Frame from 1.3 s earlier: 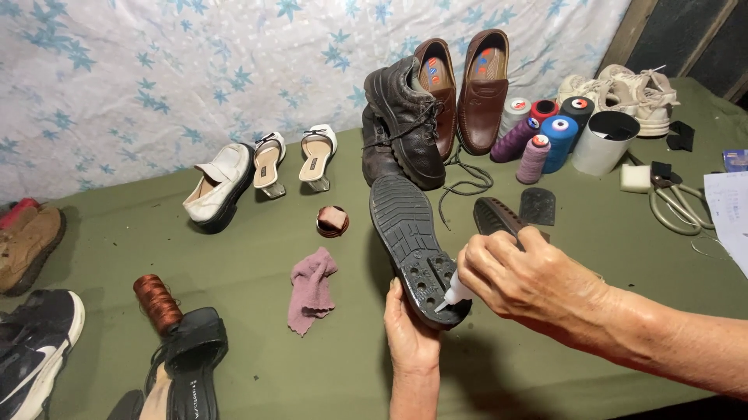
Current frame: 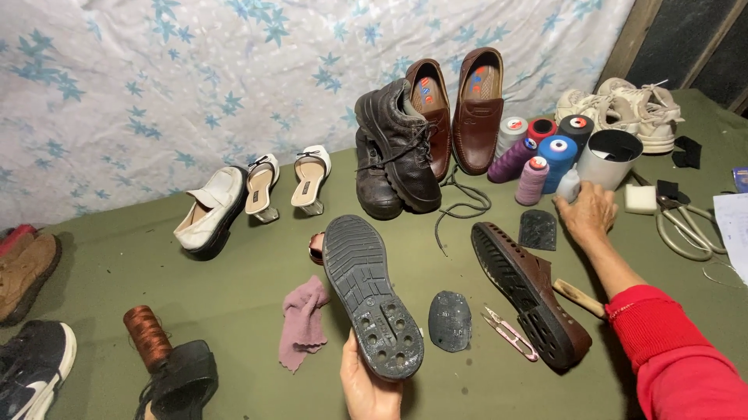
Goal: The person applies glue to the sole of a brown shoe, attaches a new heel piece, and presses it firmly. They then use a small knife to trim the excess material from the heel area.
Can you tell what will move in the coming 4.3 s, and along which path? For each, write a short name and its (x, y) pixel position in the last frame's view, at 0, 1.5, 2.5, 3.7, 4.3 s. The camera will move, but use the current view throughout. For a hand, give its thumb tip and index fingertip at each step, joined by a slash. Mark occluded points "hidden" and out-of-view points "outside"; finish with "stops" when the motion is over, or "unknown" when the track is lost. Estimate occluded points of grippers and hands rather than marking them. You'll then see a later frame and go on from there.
brown shoe with black sole: (369, 296) (349, 306) (414, 305) stops
black rubber heel piece: (450, 321) (447, 335) (421, 371) stops
left hand: (355, 330)/(368, 313) (336, 344)/(347, 324) (396, 338)/(418, 320) stops
right hand: (555, 196)/(579, 190) (468, 303)/(457, 303) (461, 364)/(453, 356) (459, 411)/(441, 397) (449, 395)/(432, 384)

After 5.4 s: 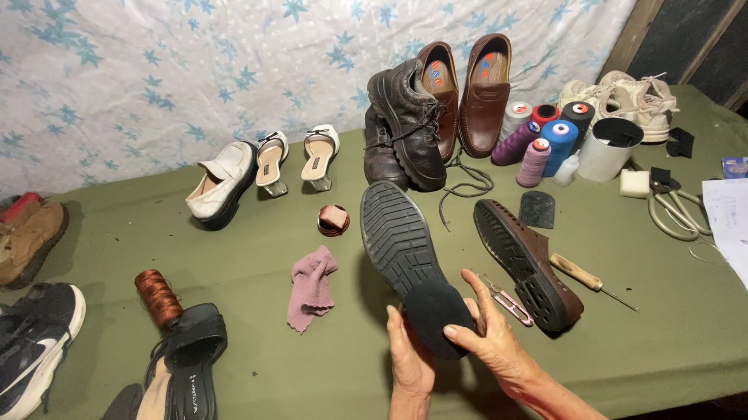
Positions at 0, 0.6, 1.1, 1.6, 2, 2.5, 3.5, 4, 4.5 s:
brown shoe with black sole: (410, 264) (387, 288) (385, 303) (372, 299) (372, 298) (403, 250) (425, 254) (418, 254) (416, 252)
black rubber heel piece: (438, 317) (424, 342) (405, 352) (398, 350) (396, 347) (420, 292) (435, 310) (441, 316) (445, 313)
pink-handled thread snips: (508, 302) (508, 302) (500, 297) (491, 305) (483, 311) (503, 281) (500, 293) (496, 308) (495, 314)
left hand: (389, 308)/(423, 288) (425, 344)/(414, 325) (396, 345)/(392, 328) (392, 347)/(384, 326) (391, 343)/(383, 322) (414, 287)/(409, 276) (430, 307)/(429, 283) (437, 316)/(432, 292) (444, 313)/(442, 294)
right hand: (448, 327)/(462, 271) (441, 353)/(453, 290) (530, 328)/(514, 300) (516, 323)/(512, 323) (491, 329)/(504, 325) (507, 287)/(493, 283) (498, 306)/(484, 299) (491, 324)/(486, 308) (491, 330)/(485, 316)

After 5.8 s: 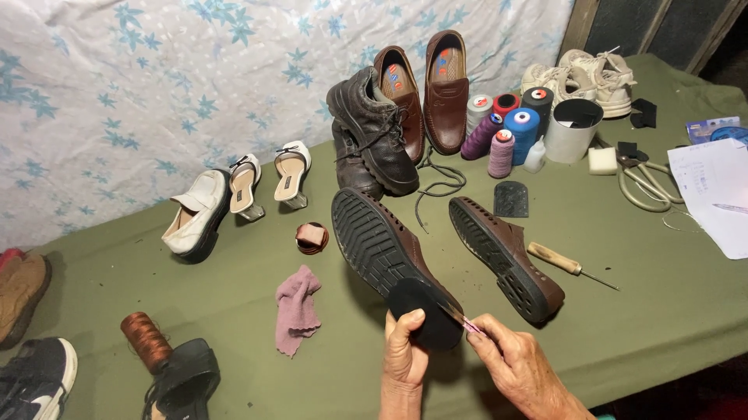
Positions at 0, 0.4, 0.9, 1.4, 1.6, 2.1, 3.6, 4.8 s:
brown shoe with black sole: (389, 264) (389, 264) (386, 263) (398, 270) (405, 272) (384, 269) (394, 273) (393, 279)
black rubber heel piece: (425, 313) (428, 313) (426, 315) (426, 317) (426, 319) (423, 317) (431, 333) (425, 338)
left hand: (420, 313)/(411, 293) (423, 313)/(414, 293) (421, 316)/(408, 298) (419, 312)/(414, 292) (415, 310)/(421, 292) (416, 314)/(410, 295) (427, 335)/(413, 312) (424, 338)/(416, 314)
right hand: (474, 335)/(474, 344) (475, 330)/(471, 338) (468, 324)/(475, 338) (470, 322)/(476, 339) (467, 328)/(470, 340) (464, 328)/(472, 347) (466, 324)/(471, 340) (466, 317)/(467, 335)

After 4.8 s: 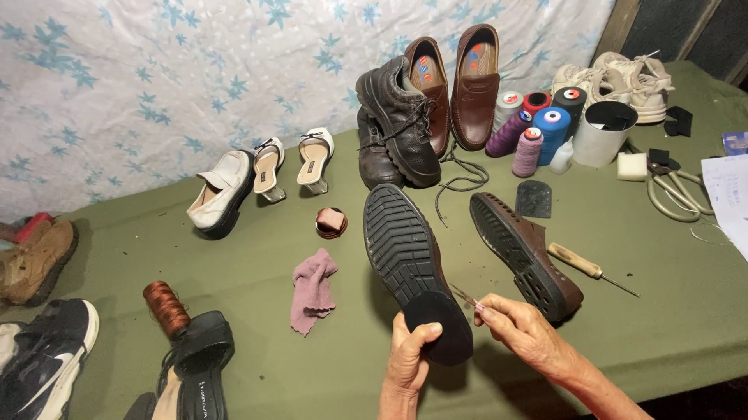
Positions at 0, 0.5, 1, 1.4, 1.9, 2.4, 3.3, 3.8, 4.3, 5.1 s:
brown shoe with black sole: (411, 268) (418, 275) (413, 276) (414, 281) stops
black rubber heel piece: (439, 328) (438, 339) (431, 336) (430, 343) (433, 343) (435, 340) (435, 338) (437, 353) (436, 348) (436, 346)
pink-handled thread snips: (475, 303) (463, 308) (456, 306) (457, 304) (456, 311) (456, 310) (454, 306) (465, 333) (463, 319) (469, 317)
left hand: (438, 327)/(431, 304) (439, 336)/(443, 310) (430, 334)/(432, 308) (425, 341)/(425, 313) (433, 341)/(437, 313) (435, 338)/(439, 312) (433, 332)/(436, 309) (437, 355)/(445, 324) (436, 347)/(443, 316) (435, 344)/(439, 318)
right hand: (483, 310)/(482, 328) (472, 315)/(482, 330) (462, 314)/(468, 327) (466, 307)/(466, 328) (462, 316)/(464, 332) (461, 312)/(477, 334) (459, 308)/(476, 329) (470, 343)/(476, 344) (467, 329)/(478, 339) (476, 322)/(492, 339)

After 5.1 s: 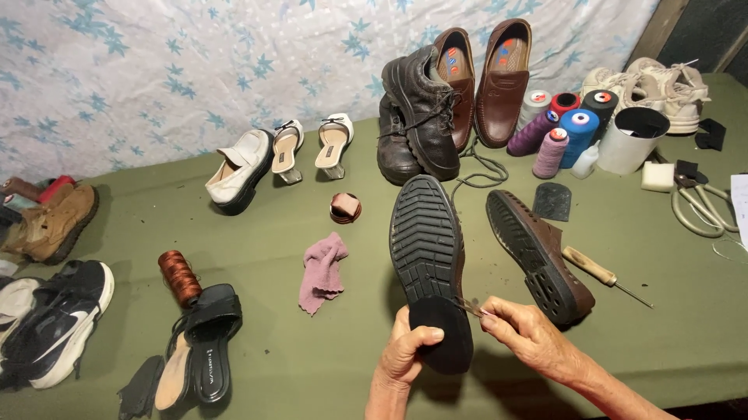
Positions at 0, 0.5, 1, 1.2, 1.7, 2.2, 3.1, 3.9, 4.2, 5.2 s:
brown shoe with black sole: (430, 268) (434, 268) (433, 270) (432, 272) (433, 272) (437, 274) (424, 274) (432, 285) (430, 286) (445, 291)
black rubber heel piece: (442, 335) (446, 332) (443, 333) (443, 335) (444, 338) (440, 342) (434, 341) (433, 348) (439, 352) (436, 357)
pink-handled thread snips: (477, 310) (477, 308) (473, 310) (473, 315) (474, 317) (474, 319) (468, 322) (472, 326) (469, 331) (468, 335)
left hand: (441, 333)/(446, 309) (446, 330)/(449, 305) (444, 330)/(452, 306) (443, 334)/(451, 310) (442, 337)/(444, 310) (439, 338)/(449, 317) (433, 339)/(438, 315) (432, 343)/(436, 324) (439, 347)/(444, 321) (435, 355)/(452, 331)
right hand: (484, 316)/(499, 334) (482, 313)/(500, 331) (474, 314)/(493, 334) (477, 319)/(481, 339) (479, 325)/(496, 339) (477, 327)/(496, 339) (474, 328)/(491, 345) (478, 337)/(491, 339) (471, 336)/(490, 348) (472, 345)/(488, 348)

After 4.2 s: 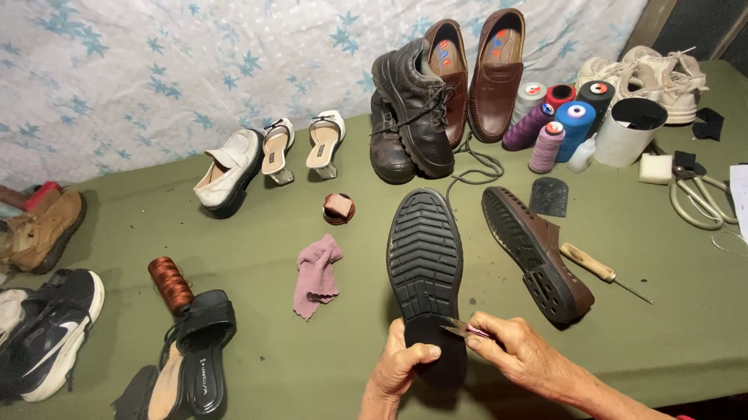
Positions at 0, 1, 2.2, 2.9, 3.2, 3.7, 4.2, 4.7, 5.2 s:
brown shoe with black sole: (427, 286) (441, 291) (403, 282) (411, 282) (418, 285) (418, 275) (420, 275) (410, 267) (435, 263)
black rubber heel piece: (437, 352) (434, 359) (431, 348) (436, 350) (437, 353) (439, 330) (440, 323) (435, 305) (451, 304)
pink-handled thread snips: (467, 330) (466, 335) (463, 342) (468, 339) (470, 341) (471, 316) (484, 297) (493, 308) (478, 300)
left hand: (436, 349)/(441, 320) (433, 357)/(450, 332) (428, 347)/(429, 320) (432, 348)/(432, 324) (436, 349)/(440, 323) (440, 330)/(433, 311) (438, 321)/(434, 302) (431, 299)/(425, 285) (419, 281)/(440, 273)
right hand: (469, 336)/(488, 348) (470, 346)/(486, 348) (465, 352)/(477, 363) (472, 347)/(482, 363) (472, 352)/(485, 361) (476, 324)/(488, 341) (487, 302)/(494, 324) (480, 320)/(480, 311) (468, 304)/(490, 314)

